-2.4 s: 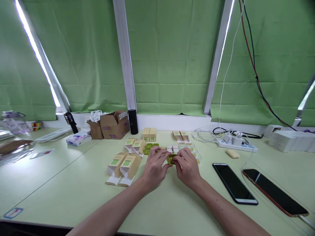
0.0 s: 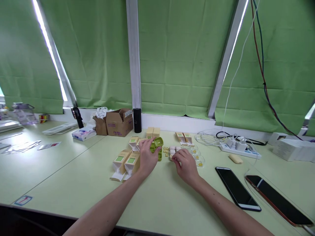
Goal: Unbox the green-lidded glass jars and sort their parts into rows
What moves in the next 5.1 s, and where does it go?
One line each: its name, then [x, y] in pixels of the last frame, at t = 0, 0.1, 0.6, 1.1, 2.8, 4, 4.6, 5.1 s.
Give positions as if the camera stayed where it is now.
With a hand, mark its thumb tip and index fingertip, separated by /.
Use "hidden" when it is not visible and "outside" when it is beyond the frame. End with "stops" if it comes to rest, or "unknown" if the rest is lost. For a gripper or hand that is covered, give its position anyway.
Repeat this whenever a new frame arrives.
green square jar lid: [158, 142] [158, 142] [154, 141] [152, 144] [154, 155] stops
small gold lid ornament: [172, 159] [170, 156] [164, 153] [168, 152] hidden hidden hidden hidden
left hand: [159, 146]/[157, 138] [158, 146]/[157, 137] [156, 145]/[154, 137] [156, 145]/[157, 140] [153, 151]/[150, 155] [145, 157]/[147, 160] [145, 157]/[147, 159] [151, 142]/[152, 146]
right hand: [175, 157]/[173, 160] [173, 156]/[170, 158] [166, 153]/[164, 155] [171, 152]/[168, 153] [166, 169]/[163, 168] [165, 170]/[160, 163] [165, 170]/[161, 165] [166, 170]/[165, 172]

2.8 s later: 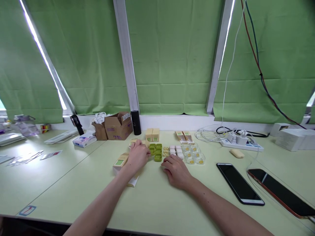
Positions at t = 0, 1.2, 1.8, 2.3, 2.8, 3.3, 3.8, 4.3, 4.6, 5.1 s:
tan carton with green label: [156, 136] [156, 136] [156, 136] [156, 136] [156, 136] [157, 135] [158, 136] [166, 135] [171, 161] [172, 165]
left hand: [152, 152]/[149, 157] [145, 159]/[147, 162] [145, 159]/[147, 161] [149, 144]/[151, 147] [153, 138]/[153, 131] [154, 138]/[155, 134] [156, 138]/[158, 133] [164, 136]/[164, 130] [168, 162]/[171, 155] [162, 151]/[168, 148]
right hand: [166, 169]/[163, 169] [165, 171]/[160, 164] [165, 170]/[161, 166] [166, 170]/[166, 172] [166, 173]/[167, 173] [166, 173]/[166, 172] [167, 173]/[165, 170] [178, 153]/[175, 153] [186, 145]/[183, 145] [183, 154]/[178, 147]

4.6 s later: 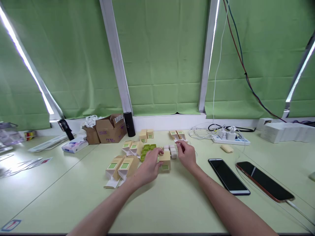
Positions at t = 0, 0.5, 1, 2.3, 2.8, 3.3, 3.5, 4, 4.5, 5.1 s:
left hand: [161, 162]/[163, 155] [155, 152]/[161, 148] [156, 161]/[162, 156] [160, 169]/[162, 153] [164, 169]/[164, 154] [167, 168]/[165, 157] [167, 166]/[164, 154] [162, 161]/[164, 154] stops
right hand: [178, 144]/[175, 144] [176, 154]/[170, 147] [173, 168]/[164, 151] [177, 156]/[172, 149] [177, 156]/[172, 149] [177, 155]/[172, 149] [176, 155]/[172, 148] [168, 161]/[169, 147] stops

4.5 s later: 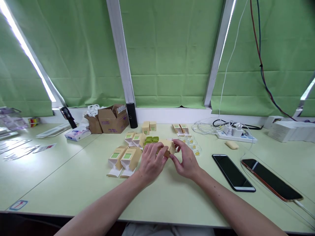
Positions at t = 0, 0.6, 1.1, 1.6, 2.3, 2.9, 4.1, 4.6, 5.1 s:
tan carton with green label: [168, 148] [168, 149] [168, 148] [168, 148] [164, 148] [164, 148] [162, 147] [162, 149] [156, 141]
glass jar with green lid: hidden hidden hidden [166, 149] [166, 149] [166, 149] [174, 147] [170, 162] [175, 164]
left hand: [165, 153]/[167, 148] [165, 155]/[167, 147] [164, 154]/[167, 145] [163, 154]/[166, 146] [162, 154]/[167, 139] [162, 154]/[166, 140] [163, 153]/[167, 140] [164, 155]/[172, 145] [153, 147]/[158, 134]
right hand: [171, 155]/[173, 140] [172, 154]/[172, 142] [177, 150]/[174, 141] [183, 145]/[183, 136] [177, 151]/[169, 144] [175, 150]/[170, 147] [178, 142]/[179, 145] [169, 153]/[172, 155] [175, 158]/[177, 160]

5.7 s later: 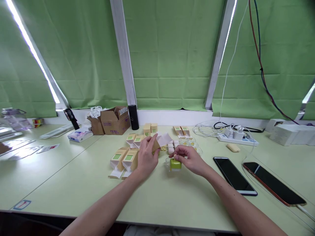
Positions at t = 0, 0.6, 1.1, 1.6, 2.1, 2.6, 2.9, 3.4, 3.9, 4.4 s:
tan carton with green label: [156, 144] [159, 144] [162, 145] [163, 146] [165, 148] [169, 149] [173, 143] [171, 144] stops
left hand: [157, 148]/[157, 134] [154, 141]/[153, 137] [156, 143]/[158, 140] [158, 143]/[160, 141] [160, 144]/[161, 140] [163, 145]/[164, 141] [168, 153]/[167, 140] [169, 155]/[167, 140] [168, 154]/[166, 141] [166, 159]/[166, 142]
right hand: [174, 156]/[175, 159] [172, 154]/[170, 156] [171, 159]/[169, 161] [171, 157]/[168, 154] [169, 155]/[168, 147] [172, 151]/[169, 147] [176, 146]/[173, 145] [173, 147]/[172, 146] stops

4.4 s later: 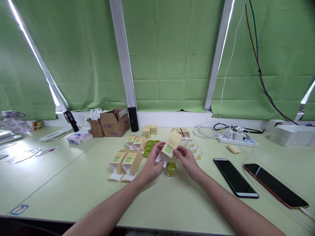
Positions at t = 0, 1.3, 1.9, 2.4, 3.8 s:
left hand: [166, 162]/[166, 144] [167, 156]/[164, 146] [167, 155]/[165, 144] [169, 153]/[166, 148] [157, 150]/[159, 148]
right hand: [173, 150]/[170, 149] [174, 149]/[172, 149] [175, 148]/[172, 148] [176, 149]/[173, 149] [171, 156]/[173, 159]

